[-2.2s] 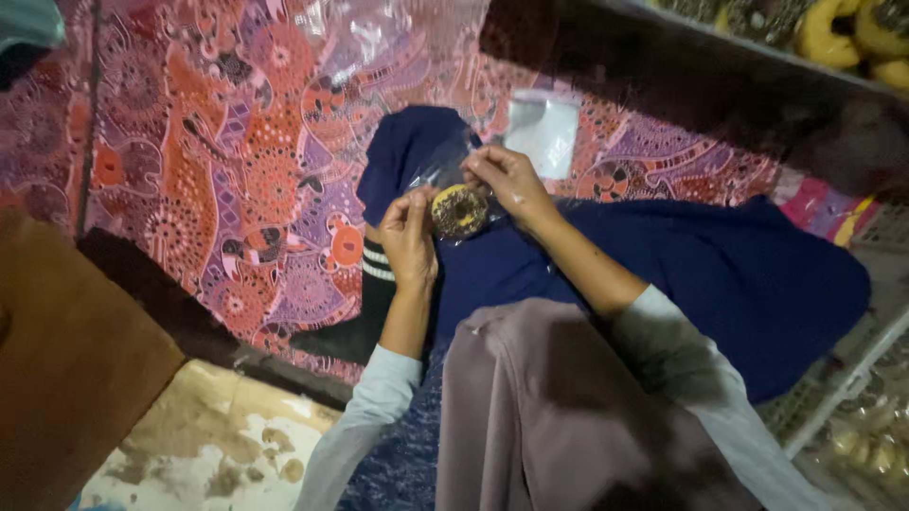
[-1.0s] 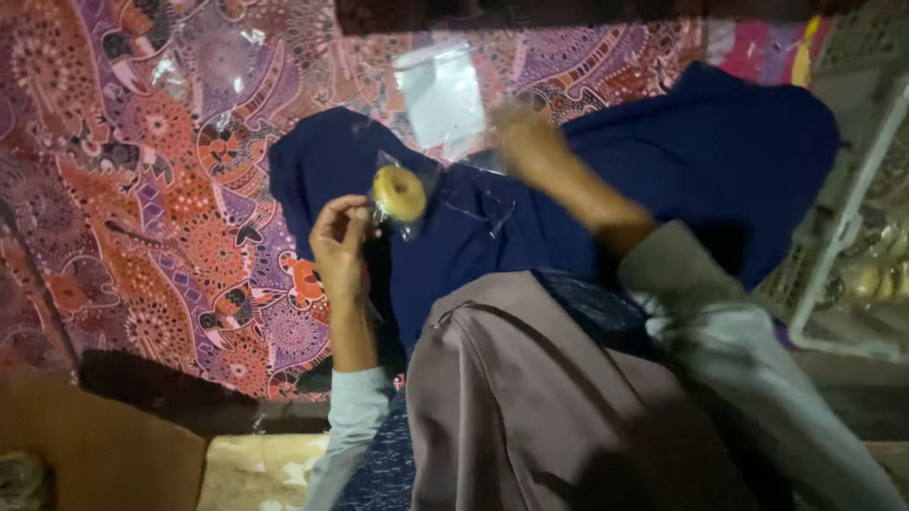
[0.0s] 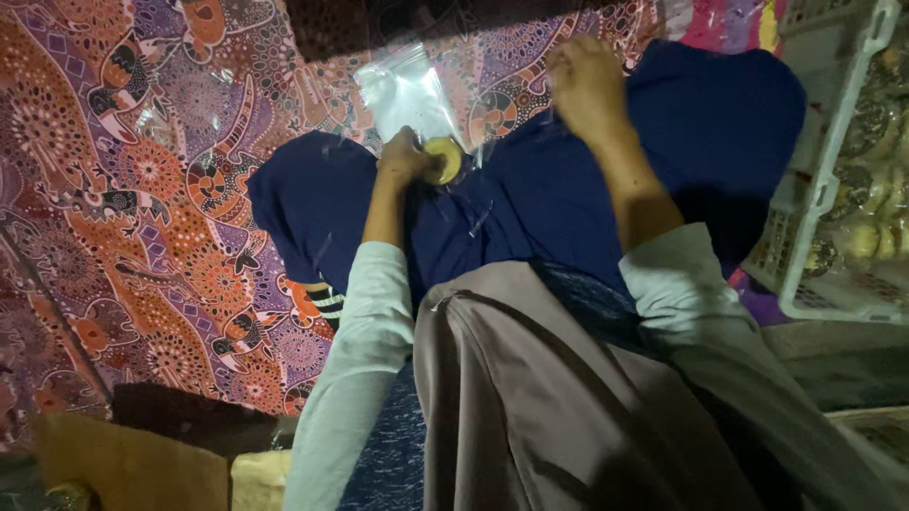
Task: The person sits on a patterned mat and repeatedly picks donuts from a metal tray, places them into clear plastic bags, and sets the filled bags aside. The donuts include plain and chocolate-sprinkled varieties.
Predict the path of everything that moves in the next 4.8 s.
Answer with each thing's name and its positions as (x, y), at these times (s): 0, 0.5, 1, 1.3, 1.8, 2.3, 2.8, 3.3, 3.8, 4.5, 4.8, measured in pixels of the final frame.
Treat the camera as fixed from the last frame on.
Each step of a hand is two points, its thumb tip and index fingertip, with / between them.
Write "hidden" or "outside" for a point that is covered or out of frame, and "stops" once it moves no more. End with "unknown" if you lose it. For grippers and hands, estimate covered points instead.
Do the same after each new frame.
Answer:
sprinkled donut in clear bag: (442, 159) (487, 85) (538, 79) (572, 72) (767, 117) (841, 245) (820, 237) hidden hidden hidden hidden
clear plastic bag: hidden hidden hidden (484, 78) (447, 100) (486, 92) (501, 95) (476, 61) (419, 104) (280, 69) (245, 70)
left hand: (446, 162)/(415, 142) (480, 138)/(462, 105) (476, 110)/(471, 106) (481, 56)/(461, 40) (439, 59)/(428, 64) (470, 65)/(469, 60) (489, 62)/(488, 62) (461, 43)/(465, 46) (395, 103)/(387, 97) (216, 53)/(206, 44) (199, 70)/(201, 57)
right hand: (565, 68)/(561, 58) (489, 143)/(489, 110) (565, 246)/(552, 229) (552, 106)/(560, 57) (779, 145)/(805, 81) (827, 251)/(841, 226) (866, 194)/(884, 207) outside (463, 75)/(450, 28) (284, 66)/(279, 45) outside

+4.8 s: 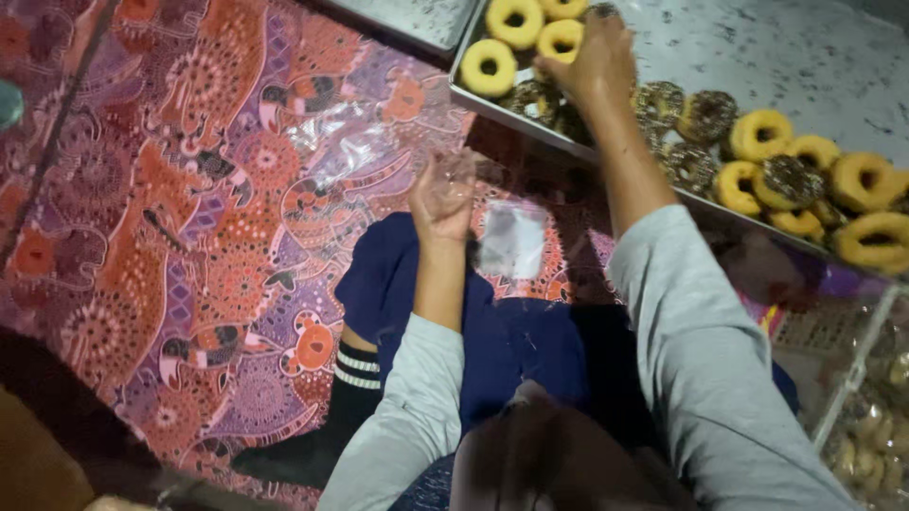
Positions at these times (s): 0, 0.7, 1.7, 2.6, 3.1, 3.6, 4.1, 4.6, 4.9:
chocolate-sprinkled donut: hidden (484, 246) (443, 411) (416, 362) (446, 355) (440, 337) (597, 278) (613, 300) (613, 300)
clear plastic bag: (457, 177) (480, 212) (442, 397) (411, 349) (447, 340) (443, 335) (597, 278) (613, 300) (613, 300)
left hand: (428, 158)/(436, 153) (446, 178)/(463, 169) (408, 331)/(415, 328) (406, 350)/(411, 339) (404, 330)/(423, 325) (400, 333)/(402, 347) (523, 246)/(520, 226) (493, 239)/(494, 223) (525, 256)/(530, 249)
right hand: (542, 62)/(587, 21) (483, 249)/(523, 202) (464, 370)/(457, 360) (486, 361)/(477, 320) (471, 326)/(452, 323) (465, 308)/(468, 309) (607, 256)/(602, 251) (552, 240)/(561, 224) (544, 238)/(561, 220)

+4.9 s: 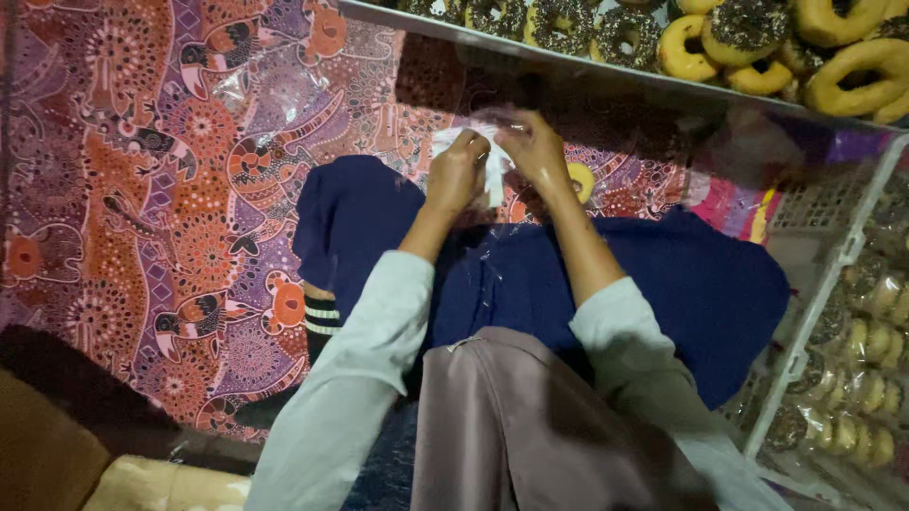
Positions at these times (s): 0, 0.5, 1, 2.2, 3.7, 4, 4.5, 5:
chocolate-sprinkled donut: hidden hidden hidden (571, 23) (571, 54) (571, 54) (461, 171) (429, 161)
clear plastic bag: (490, 139) (471, 153) (390, 90) (386, 125) (287, 168) (361, 127) (405, 127) (437, 156)
left hand: (481, 160)/(485, 152) (467, 164)/(469, 149) (348, 61)/(352, 53) (346, 124)/(353, 111) (250, 168)/(254, 145) (326, 127)/(337, 113) (353, 124)/(367, 113) (469, 248)/(422, 182)
right hand: (500, 138)/(517, 116) (474, 165)/(468, 131) outside (544, 58)/(613, 4) (438, 149)/(439, 125) (563, 93)/(628, 44) (470, 201)/(489, 141) (443, 190)/(459, 131)

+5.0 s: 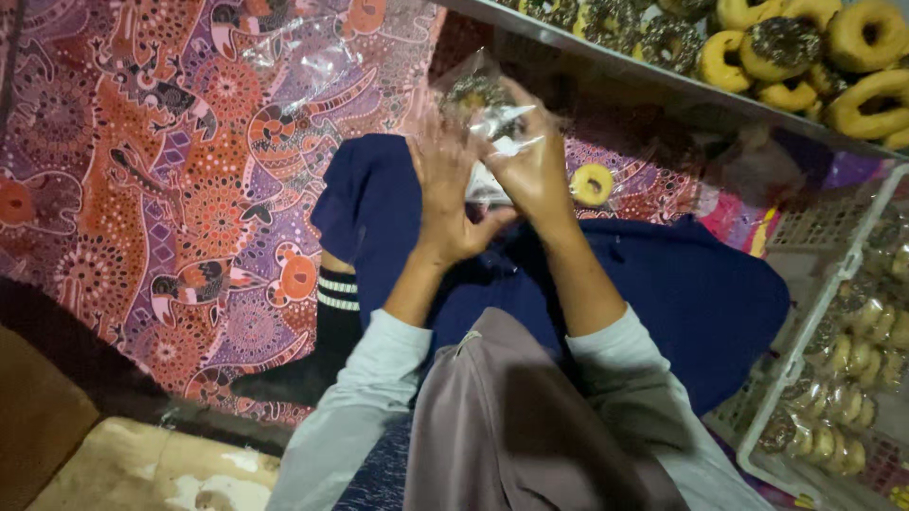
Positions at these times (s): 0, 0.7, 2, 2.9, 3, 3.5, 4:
chocolate-sprinkled donut: (591, 185) (591, 185) (591, 185) (593, 177) (587, 174) (618, 192) (811, 305)
chocolate-sprinkled donut: (479, 106) (400, 257) (432, 250) (594, 167) (587, 163) (613, 183) (808, 295)
clear plastic bag: (591, 185) (591, 185) (591, 185) (593, 177) (587, 174) (618, 192) (811, 305)
clear plastic bag: (480, 106) (404, 236) (430, 239) (590, 168) (582, 164) (601, 183) (777, 280)
left hand: (506, 204)/(466, 130) (377, 220)/(379, 207) (388, 224)/(394, 221) (583, 156)/(562, 165) (580, 161)/(569, 172) (586, 182)/(586, 169) (739, 328)/(804, 312)
right hand: (478, 146)/(501, 85) (401, 236)/(399, 225) (451, 201)/(436, 199) (597, 155)/(610, 153) (595, 155)/(600, 157) (699, 161)/(690, 170) (774, 286)/(754, 261)

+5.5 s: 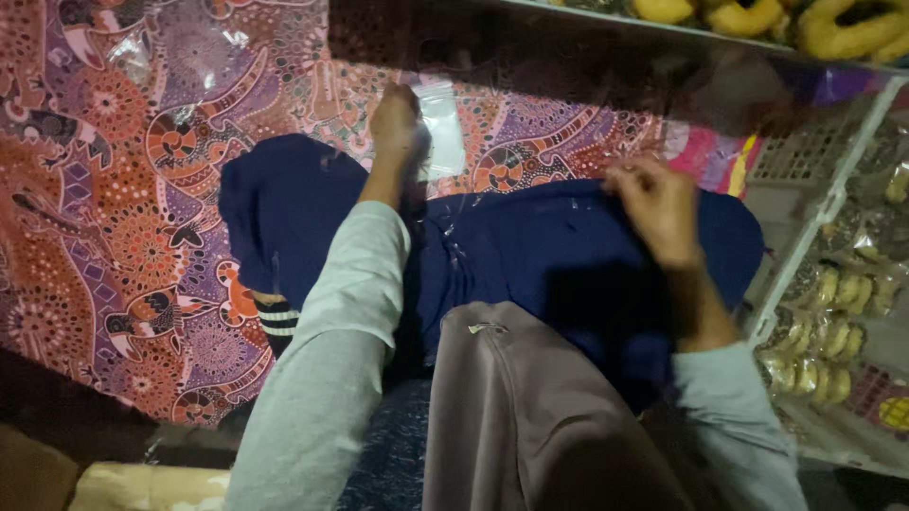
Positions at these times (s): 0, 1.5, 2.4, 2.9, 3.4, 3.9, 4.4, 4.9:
chocolate-sprinkled donut: hidden outside (384, 63) (345, 157) (320, 265) (300, 243) (346, 245) (329, 216)
clear plastic bag: hidden (400, 14) (371, 52) (344, 157) (317, 244) (294, 223) (340, 234) (334, 214)
left hand: (407, 111)/(413, 96) (344, 5)/(348, 5) (344, 40)/outside (407, 204)/(380, 165) (303, 222)/(309, 208) (283, 228)/(284, 208) (278, 235)/(302, 218) (301, 225)/(310, 245)
right hand: (616, 177)/(615, 168) outside (400, 104)/(413, 16) (383, 172)/(375, 119) (314, 243)/(308, 229) (388, 206)/(374, 171) (361, 203)/(350, 207) (382, 203)/(389, 205)

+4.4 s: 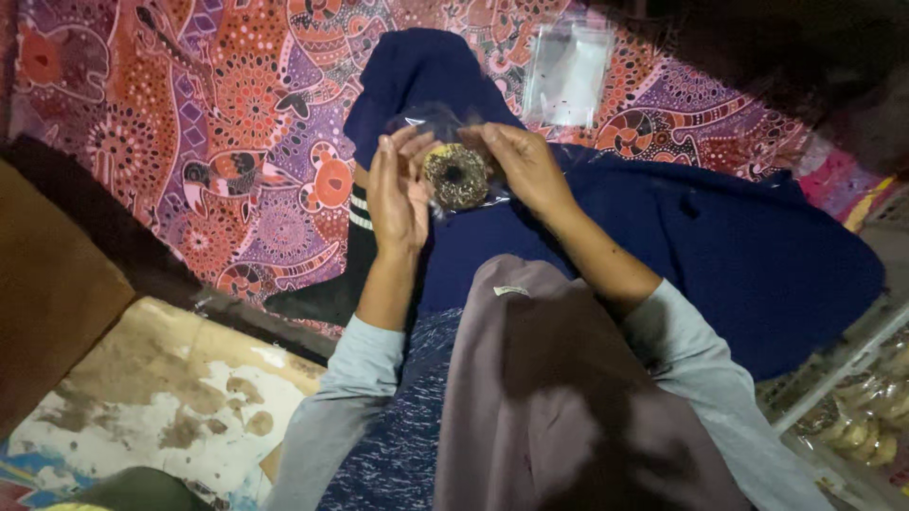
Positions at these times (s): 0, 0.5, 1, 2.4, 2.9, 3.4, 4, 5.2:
chocolate-sprinkled donut: (456, 176) (453, 140) (656, 93) (660, 123) stops
chocolate-sprinkled donut: hidden hidden hidden hidden hidden outside (570, 51) (525, 100)
clear plastic bag: (453, 163) (457, 139) (654, 94) (660, 124) stops
clear plastic bag: hidden hidden hidden (631, 34) (530, 8) (504, 5) (546, 31) (523, 96)
left hand: (386, 145)/(412, 136) (418, 141)/(418, 165) (569, 38)/outside (596, 78)/(597, 44) (475, 10)/outside (439, 6)/outside (539, 84)/(500, 52) (489, 114)/(490, 44)
right hand: (485, 137)/(466, 139) (505, 143)/(509, 148) (682, 83)/(678, 81) (578, 58)/outside unknown

